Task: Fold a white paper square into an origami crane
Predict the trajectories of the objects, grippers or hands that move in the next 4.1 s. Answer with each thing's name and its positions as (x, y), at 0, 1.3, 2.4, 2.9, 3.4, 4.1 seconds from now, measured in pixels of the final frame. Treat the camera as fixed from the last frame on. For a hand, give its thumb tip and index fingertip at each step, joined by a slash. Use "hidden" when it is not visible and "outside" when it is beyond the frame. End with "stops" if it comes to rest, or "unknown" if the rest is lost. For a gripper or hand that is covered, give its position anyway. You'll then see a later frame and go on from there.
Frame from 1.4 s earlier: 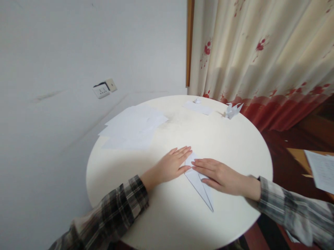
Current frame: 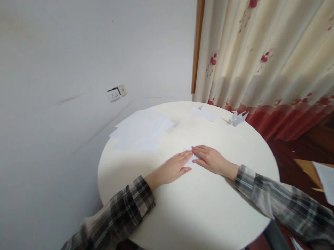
left hand: (189, 167)/(194, 155) (189, 161)/(187, 164) (188, 161)/(187, 160) (189, 165)/(194, 163) stops
right hand: (195, 162)/(190, 152) (195, 159)/(198, 162) (195, 159)/(198, 161) (198, 158)/(199, 159) (201, 162)/(199, 159) (190, 155)/(194, 155)

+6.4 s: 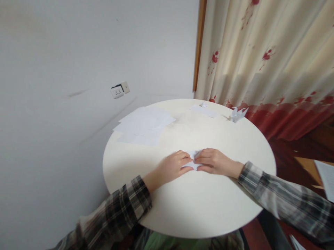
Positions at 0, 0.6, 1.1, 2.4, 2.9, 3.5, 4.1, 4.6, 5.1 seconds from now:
left hand: (192, 168)/(194, 163) (190, 166)/(193, 165) (190, 160)/(188, 164) (191, 159)/(193, 157) (191, 159)/(193, 158) (192, 159)/(192, 159) (192, 160)/(191, 159) (192, 159)/(191, 161) (192, 165)/(192, 160)
right hand: (199, 170)/(194, 165) (198, 168)/(196, 168) (195, 159)/(197, 162) (195, 158)/(196, 159) stops

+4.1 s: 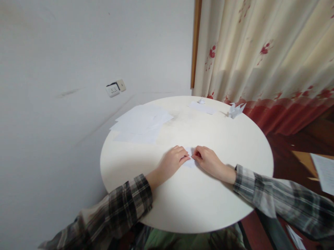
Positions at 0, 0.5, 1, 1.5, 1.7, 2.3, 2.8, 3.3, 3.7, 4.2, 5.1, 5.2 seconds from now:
left hand: (191, 159)/(190, 158) (191, 158)/(190, 159) (191, 164)/(190, 159) (189, 163)/(190, 159) (188, 163)/(188, 161) (187, 162)/(187, 162) (188, 162)/(188, 161) (184, 156)/(182, 157) (188, 159)/(183, 161) (186, 158)/(183, 161) (182, 163)/(186, 161) (182, 163)/(186, 160)
right hand: (194, 156)/(195, 157) (194, 156)/(195, 157) (194, 156)/(196, 157) (196, 160)/(193, 163) (195, 160)/(193, 162) (195, 162)/(192, 162) (195, 162)/(190, 162) (196, 164)/(190, 163) (195, 167)/(189, 166) (197, 165)/(189, 162) stops

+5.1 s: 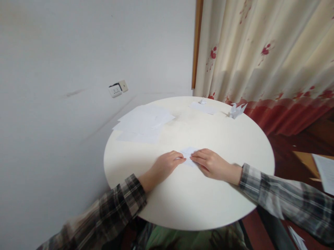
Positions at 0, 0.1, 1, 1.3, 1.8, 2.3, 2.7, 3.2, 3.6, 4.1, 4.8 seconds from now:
right hand: (199, 165)/(189, 161) (199, 165)/(189, 161) (198, 163)/(189, 161) (195, 156)/(197, 158) (194, 157)/(196, 159) (194, 156)/(196, 159) (194, 156)/(196, 159) (195, 156)/(195, 156) (195, 157)/(190, 156) (200, 164)/(191, 160) (199, 163)/(192, 158)

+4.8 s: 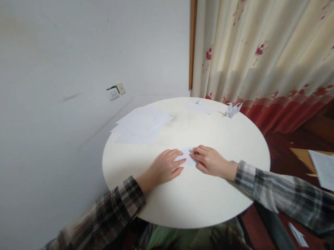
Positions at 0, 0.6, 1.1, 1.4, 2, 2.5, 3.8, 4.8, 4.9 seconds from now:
left hand: (182, 168)/(187, 162) (187, 170)/(192, 159) (185, 170)/(190, 160) (183, 167)/(189, 160) (183, 170)/(188, 163) (185, 176)/(191, 168) (183, 169)/(191, 164) (185, 167)/(188, 165) (185, 167)/(188, 164)
right hand: (198, 163)/(190, 159) (196, 163)/(189, 158) (200, 162)/(189, 160) (203, 163)/(193, 162) (196, 156)/(193, 150) (197, 166)/(193, 157) (190, 155)/(188, 154) (194, 162)/(191, 164) (196, 165)/(190, 165)

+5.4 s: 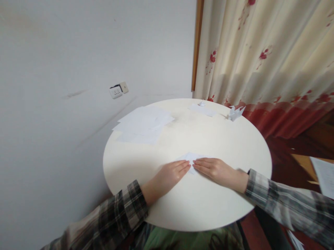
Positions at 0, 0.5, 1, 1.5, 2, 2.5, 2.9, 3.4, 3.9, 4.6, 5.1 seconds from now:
left hand: (185, 172)/(192, 168) (175, 174)/(182, 169) (169, 164)/(172, 162) (167, 169)/(171, 168) (159, 170)/(165, 168) (155, 163)/(159, 161) (165, 164)/(167, 163) (173, 161)/(175, 163) (183, 185)/(189, 175) (185, 190)/(191, 177) (185, 190)/(191, 176)
right hand: (201, 170)/(192, 168) (207, 171)/(195, 168) (210, 170)/(198, 166) (209, 170)/(198, 166) (209, 170)/(198, 165) (209, 170)/(198, 166) (209, 170)/(198, 166) (199, 165)/(197, 163) (199, 162)/(192, 159) (195, 161)/(190, 158) (194, 163)/(186, 161)

